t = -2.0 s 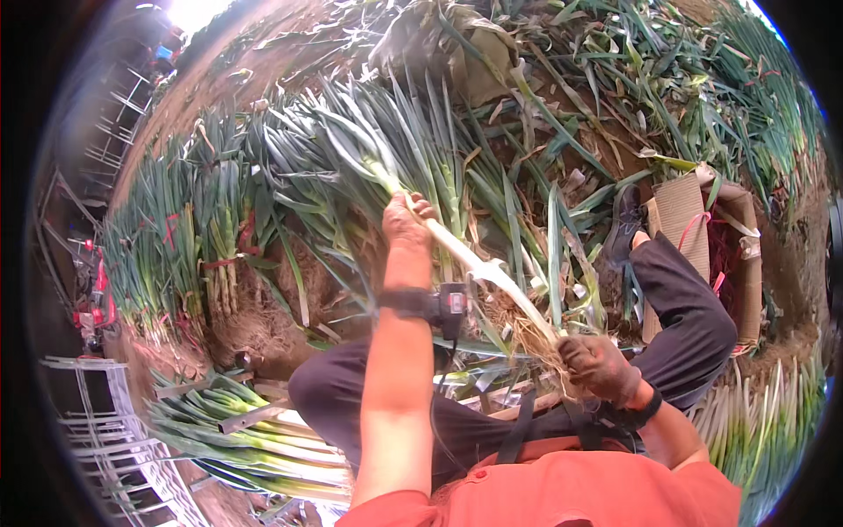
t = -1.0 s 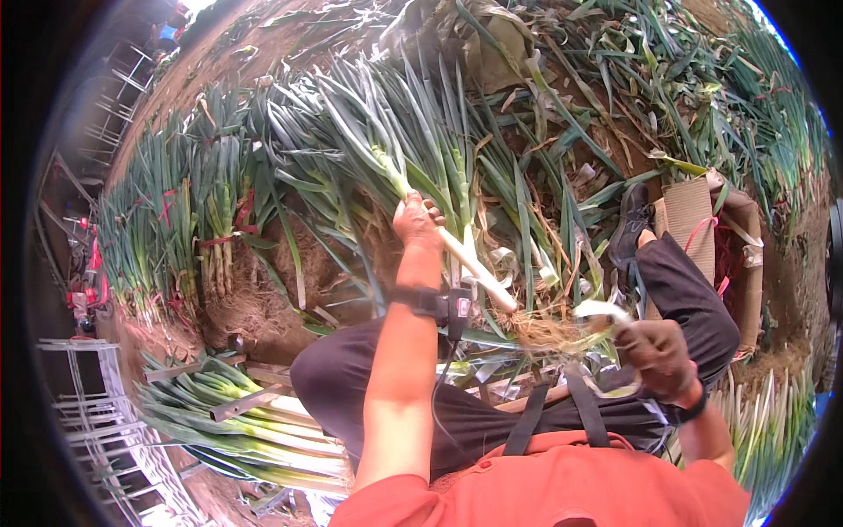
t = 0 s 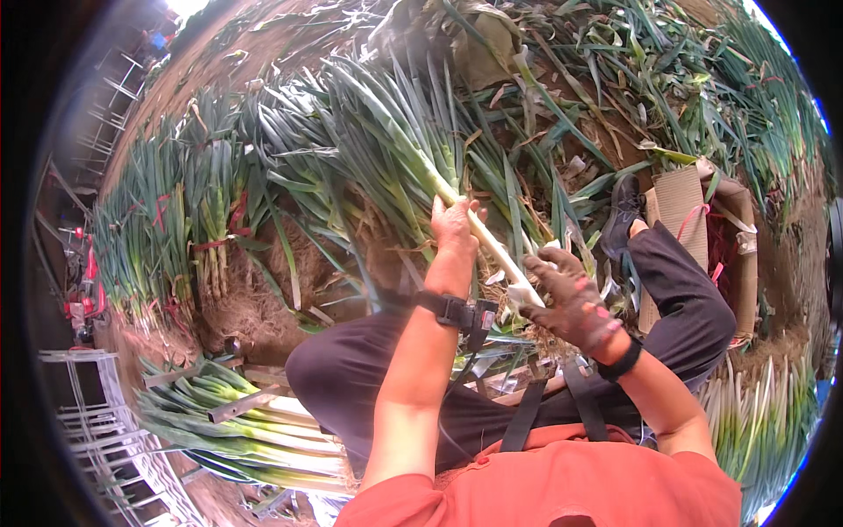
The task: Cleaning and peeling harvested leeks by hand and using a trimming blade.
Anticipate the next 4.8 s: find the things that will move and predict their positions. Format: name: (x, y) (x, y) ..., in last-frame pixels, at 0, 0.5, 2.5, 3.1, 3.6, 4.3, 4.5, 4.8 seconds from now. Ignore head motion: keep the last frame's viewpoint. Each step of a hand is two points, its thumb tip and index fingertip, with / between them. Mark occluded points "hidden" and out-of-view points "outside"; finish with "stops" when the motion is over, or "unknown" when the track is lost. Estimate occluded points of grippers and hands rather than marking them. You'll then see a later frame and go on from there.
leek with long white stalk: (448, 196) (442, 201) (720, 266) (726, 263) (722, 274) (742, 254) (751, 245) (751, 245)
leek with bent stalk: hidden hidden hidden hidden hidden hidden (533, 199) (524, 220)
left hand: (466, 199)/(450, 187) (468, 206)/(450, 197) (628, 294)/(622, 300) (623, 281)/(629, 231) (630, 335)/(610, 337) (509, 325)/(515, 307) (514, 291)/(517, 263) (494, 315)/(497, 278)
right hand: (535, 294)/(531, 266) (578, 338)/(579, 306) (730, 245)/(726, 249) (737, 246)/(733, 249) (731, 254)/(729, 256) (638, 148)/(634, 155) (558, 194)/(561, 196) (543, 262)/(551, 260)

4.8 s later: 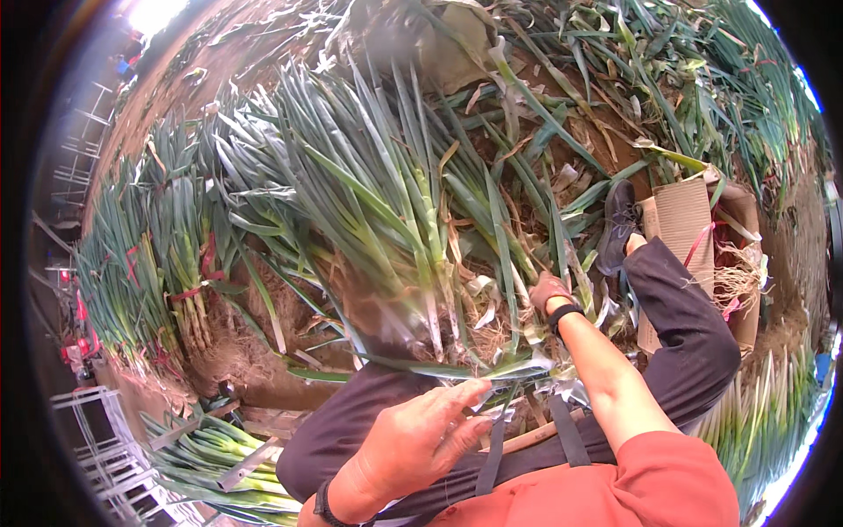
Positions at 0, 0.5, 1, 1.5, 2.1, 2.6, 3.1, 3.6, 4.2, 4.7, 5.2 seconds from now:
leek with bent stalk: (511, 244) (526, 213) (278, 300) (294, 305) (238, 341) (265, 330) (291, 331) (316, 325) (214, 327) (260, 326) (287, 320)
left hand: (482, 426)/(483, 386) (437, 368)/(440, 336) (287, 304)/(291, 274) (321, 305)/(310, 279) (241, 368)/(210, 279) (230, 344)/(274, 272) (260, 320)/(326, 274) (293, 283)/(342, 269) (175, 301)/(186, 288) (256, 312)/(253, 280) (297, 297)/(297, 266)
right hand: (535, 287)/(543, 282) (546, 244)/(534, 258) (438, 379)/(435, 342) (376, 339)/(371, 323) (513, 304)/(522, 297) (386, 375)/(377, 333) (331, 399)/(322, 358) (351, 381)/(337, 365) (594, 319)/(609, 303) (352, 390)/(350, 354) (383, 384)/(389, 378)

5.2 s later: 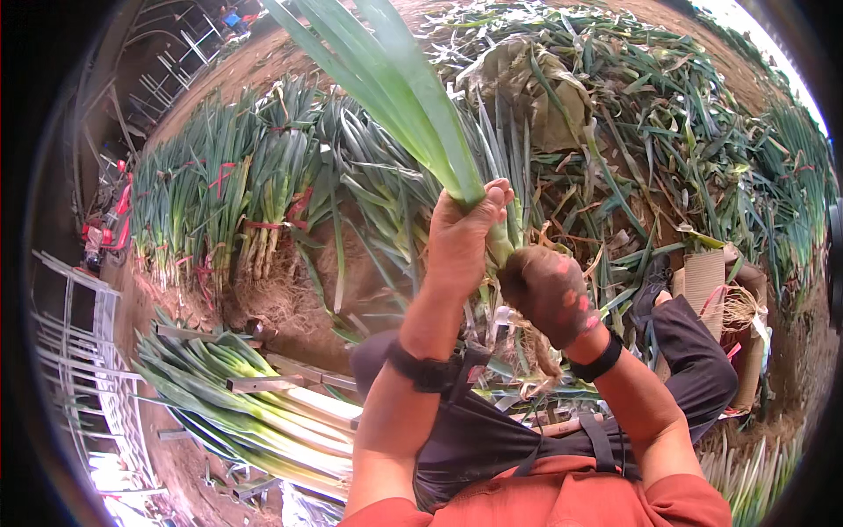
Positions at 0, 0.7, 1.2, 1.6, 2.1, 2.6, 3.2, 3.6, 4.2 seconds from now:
leek with bent stalk: (477, 204) (409, 194) (391, 208) (362, 213) (384, 221) (382, 217) (383, 225) (367, 237) (377, 242)
left hand: (492, 192)/(492, 181) (410, 164)/(394, 155) (388, 179)/(373, 175) (354, 183)/(338, 180) (377, 186)/(371, 187) (368, 185)/(365, 188) (343, 182)/(355, 200) (310, 202)/(321, 223) (328, 196)/(337, 214)
right hand: (509, 277)/(516, 272) (530, 367)/(541, 353) (528, 292)/(527, 307) (620, 323)/(640, 307) (509, 261)/(521, 271) (526, 257)/(511, 275) (521, 271)/(515, 272) (588, 288)/(593, 291) (557, 270)/(549, 262)

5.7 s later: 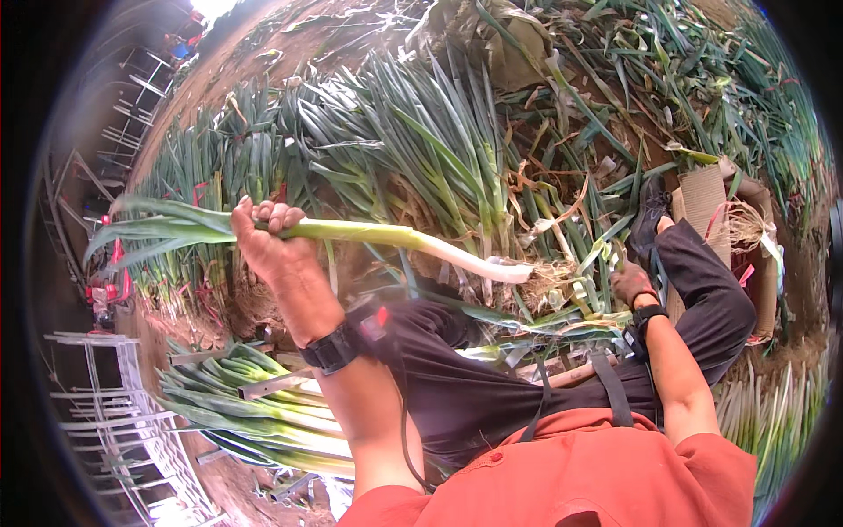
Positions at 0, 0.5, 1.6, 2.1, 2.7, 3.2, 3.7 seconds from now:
leek with long white stalk: (767, 235) (767, 235) (767, 235) (761, 255) (758, 258) (823, 334) (731, 449)
leek with bent stalk: (296, 228) (327, 208) (813, 240) (763, 276) (767, 269) hidden (731, 454)
left hand: (245, 197)/(252, 216) (300, 164)/(303, 179) (497, 191)/(499, 209) (480, 221)/(477, 228) (488, 243)/(486, 249) (502, 229)/(497, 232) (527, 239)/(524, 248)
right hand: (615, 279)/(618, 268) (541, 254)/(545, 223) (821, 230)/(810, 227) (771, 263)/(765, 262) (768, 251)/(766, 250) unknown

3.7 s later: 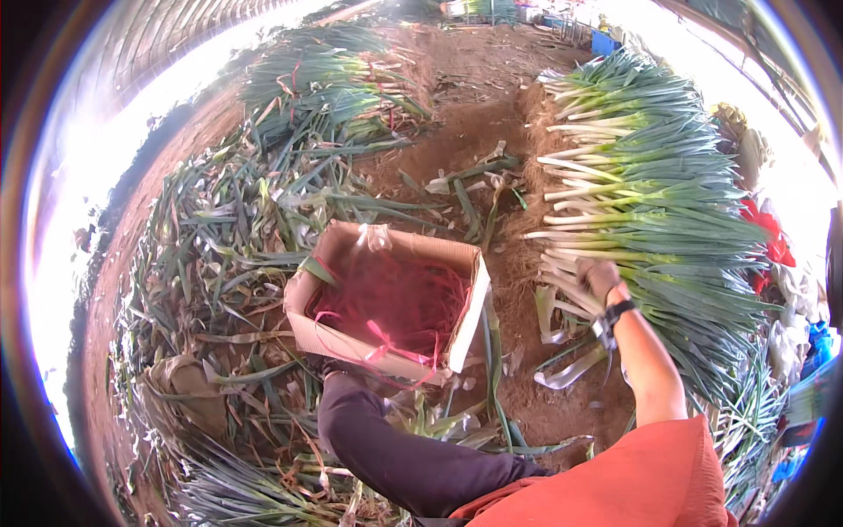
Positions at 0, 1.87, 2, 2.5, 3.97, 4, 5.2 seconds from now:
leek with long straight stalk: hidden (244, 507) (220, 518) outside outside outside hidden
right hand: (581, 274)/(579, 280) (296, 506)/(293, 504) outside/(275, 522) outside (361, 455)/(353, 446) (360, 450)/(349, 439) (286, 461)/(295, 466)

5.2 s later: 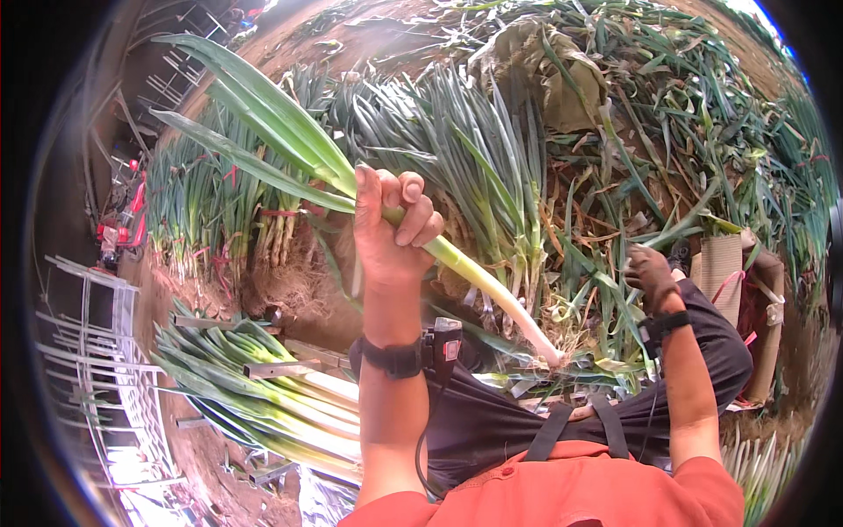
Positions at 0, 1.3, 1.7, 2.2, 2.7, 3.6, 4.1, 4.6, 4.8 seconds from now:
leek with long straight stalk: (402, 221) (450, 214) (473, 206) (439, 202) (383, 198) (362, 213) (362, 217) (384, 221) (374, 222)
left hand: (357, 171)/(391, 198) (446, 168)/(460, 189) (482, 185)/(482, 183) (426, 168)/(424, 167) (367, 166)/(364, 165) (335, 185)/(336, 182) (333, 187)/(333, 186) (359, 185)/(358, 183) (352, 184)/(351, 182)
right hand: (638, 247)/(629, 255) (499, 286)/(507, 277) (517, 284)/(521, 276) (568, 386)/(578, 380) (621, 361)/(627, 357) (625, 312)/(629, 297) (646, 290)/(644, 296) (572, 300)/(578, 316) (627, 323)/(634, 316)

